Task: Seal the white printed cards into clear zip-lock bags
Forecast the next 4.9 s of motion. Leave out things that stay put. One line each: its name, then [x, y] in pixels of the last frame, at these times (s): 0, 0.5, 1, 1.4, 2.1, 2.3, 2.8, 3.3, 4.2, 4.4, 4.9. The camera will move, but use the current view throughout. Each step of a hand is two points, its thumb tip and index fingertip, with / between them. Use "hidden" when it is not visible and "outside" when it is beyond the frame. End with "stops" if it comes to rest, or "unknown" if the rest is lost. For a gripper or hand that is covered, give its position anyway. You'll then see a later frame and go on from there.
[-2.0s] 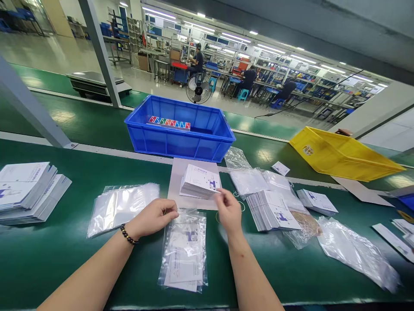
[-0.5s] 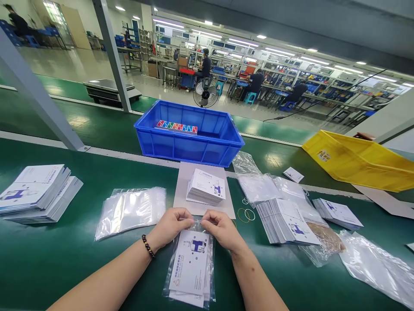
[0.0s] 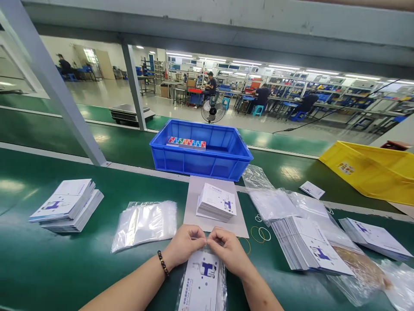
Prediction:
clear zip-lock bag: [202, 278] [203, 275] [203, 286] hidden hidden hidden hidden hidden hidden hidden hidden
clear zip-lock bag: hidden [147, 222] [150, 227] [201, 285] [201, 283] [199, 279] [199, 276] [202, 280] stops
white printed card: [219, 199] [219, 199] [219, 199] [219, 199] [219, 199] [219, 199] [219, 199] [219, 197] [199, 291] [202, 286] [201, 287]
left hand: [207, 240]/[203, 245] [166, 219]/[162, 227] [166, 233]/[163, 241] [201, 223]/[198, 238] [203, 238]/[195, 246] [197, 229]/[192, 239] [198, 244]/[193, 248] [199, 246]/[199, 250] [206, 241]/[204, 240] [205, 240]/[201, 240] [205, 240]/[201, 244]
right hand: [208, 239]/[210, 247] [215, 231]/[212, 235] [200, 239]/[196, 233] [206, 240]/[195, 228] [211, 227]/[210, 238] [202, 235]/[200, 229] [211, 247]/[218, 259] [231, 209]/[230, 201] [211, 250]/[212, 254] [212, 245]/[208, 234] [205, 240]/[207, 247]

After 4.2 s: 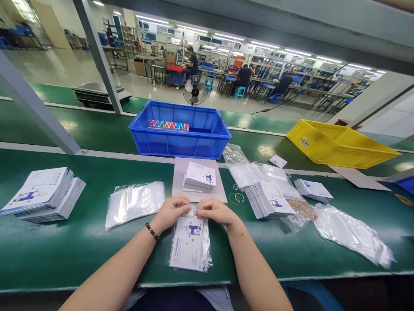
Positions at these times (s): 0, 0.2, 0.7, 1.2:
left hand: [192, 206]/[191, 207] [191, 206]/[188, 207] [191, 206]/[188, 210] [150, 200]/[144, 208]
right hand: [196, 213]/[197, 216] [197, 209]/[193, 202] [192, 207]/[193, 211] [199, 200]/[196, 199]

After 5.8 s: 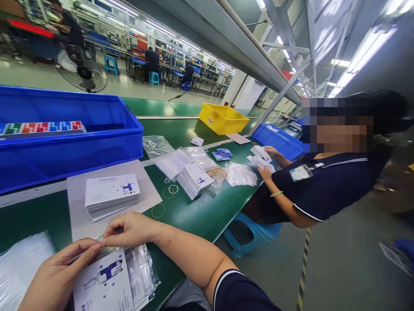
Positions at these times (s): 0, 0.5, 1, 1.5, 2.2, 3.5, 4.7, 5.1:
clear zip-lock bag: [23, 268] outside outside [98, 285] [97, 286] [102, 286] stops
white printed card: [112, 188] [112, 188] [112, 188] [112, 188] [112, 188] [110, 220] [106, 292] [107, 289]
right hand: [102, 246]/[107, 242] [112, 232]/[112, 235] [92, 245]/[88, 246] [96, 246]/[82, 243] [92, 249]/[88, 244] [132, 195]/[134, 191] [106, 239]/[111, 244] [108, 237]/[110, 242]

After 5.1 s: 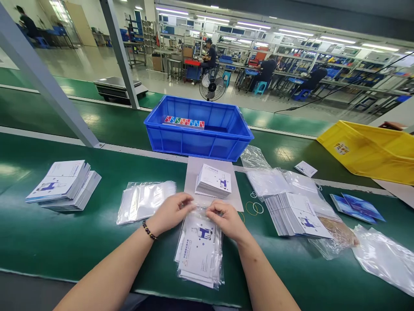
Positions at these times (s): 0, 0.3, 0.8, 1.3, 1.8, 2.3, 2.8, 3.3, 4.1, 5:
clear zip-lock bag: [146, 200] [150, 199] [197, 232] [200, 240] [199, 240] [201, 238] [200, 240] [199, 241] [201, 238] [201, 244]
white printed card: [215, 179] [215, 179] [215, 179] [215, 179] [215, 179] [215, 179] [232, 175] [199, 235] [199, 242] [199, 249]
left hand: [192, 204]/[192, 206] [155, 204]/[149, 207] [192, 209]/[185, 216] [201, 204]/[194, 214] [196, 199]/[189, 210] [192, 209]/[189, 216] [196, 215]/[194, 221] [200, 210]/[197, 216] [200, 207]/[197, 208] [202, 212]/[199, 216]
right hand: [207, 211]/[207, 216] [212, 203]/[211, 209] [202, 209]/[195, 199] [202, 209]/[199, 216] [199, 210]/[196, 206] [211, 207]/[213, 209] [240, 187]/[240, 179] [214, 209]/[210, 211] [209, 208]/[211, 213] [205, 212]/[206, 217]

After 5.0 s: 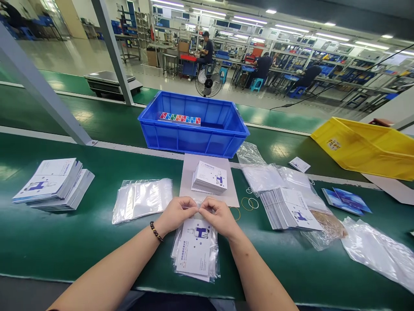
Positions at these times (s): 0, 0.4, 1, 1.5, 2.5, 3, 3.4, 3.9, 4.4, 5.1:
clear zip-lock bag: [142, 199] [144, 198] [187, 222] [195, 238] [195, 236] [193, 239] [194, 239] [193, 241] [195, 233] [196, 236]
white printed card: [212, 175] [212, 175] [212, 175] [212, 175] [212, 175] [212, 174] [214, 180] [192, 243] [194, 237] [194, 240]
left hand: [198, 208]/[195, 212] [175, 195]/[174, 201] [179, 208]/[172, 214] [197, 197]/[192, 207] [191, 204]/[192, 203] [190, 212]/[187, 214] [193, 212]/[193, 216] [198, 208]/[198, 209] [197, 202]/[192, 206] [197, 202]/[193, 206]
right hand: [201, 208]/[202, 213] [206, 204]/[205, 202] [195, 206]/[191, 198] [195, 207]/[192, 203] [202, 206]/[200, 213] [220, 187]/[220, 178] [231, 186]/[231, 179] [203, 215]/[202, 220] [205, 209]/[201, 201] [204, 205]/[206, 209]

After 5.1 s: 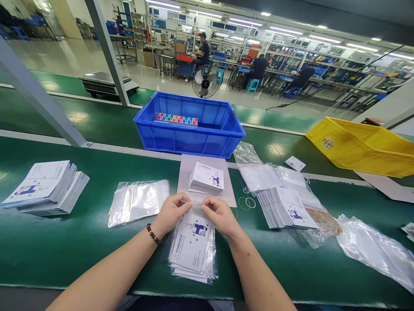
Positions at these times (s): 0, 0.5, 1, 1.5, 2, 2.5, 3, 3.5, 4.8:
clear zip-lock bag: [138, 201] [138, 201] [143, 199] [190, 239] [191, 239] [190, 236] [191, 237] [191, 242] [193, 235]
white printed card: [208, 175] [208, 175] [208, 175] [208, 175] [208, 175] [208, 175] [209, 175] [220, 175] [191, 238]
left hand: [194, 203]/[190, 207] [189, 203]/[189, 206] [150, 202]/[146, 208] [192, 197]/[188, 210] [194, 204]/[186, 214] [185, 193]/[183, 201] [185, 209]/[181, 214] [190, 214]/[190, 219] [194, 204]/[189, 207]
right hand: [201, 206]/[203, 210] [200, 209]/[201, 214] [202, 202]/[199, 207] [197, 208]/[187, 198] [197, 205]/[197, 216] [195, 207]/[190, 209] [209, 196]/[208, 189] [235, 184]/[234, 179] [201, 207]/[202, 210]

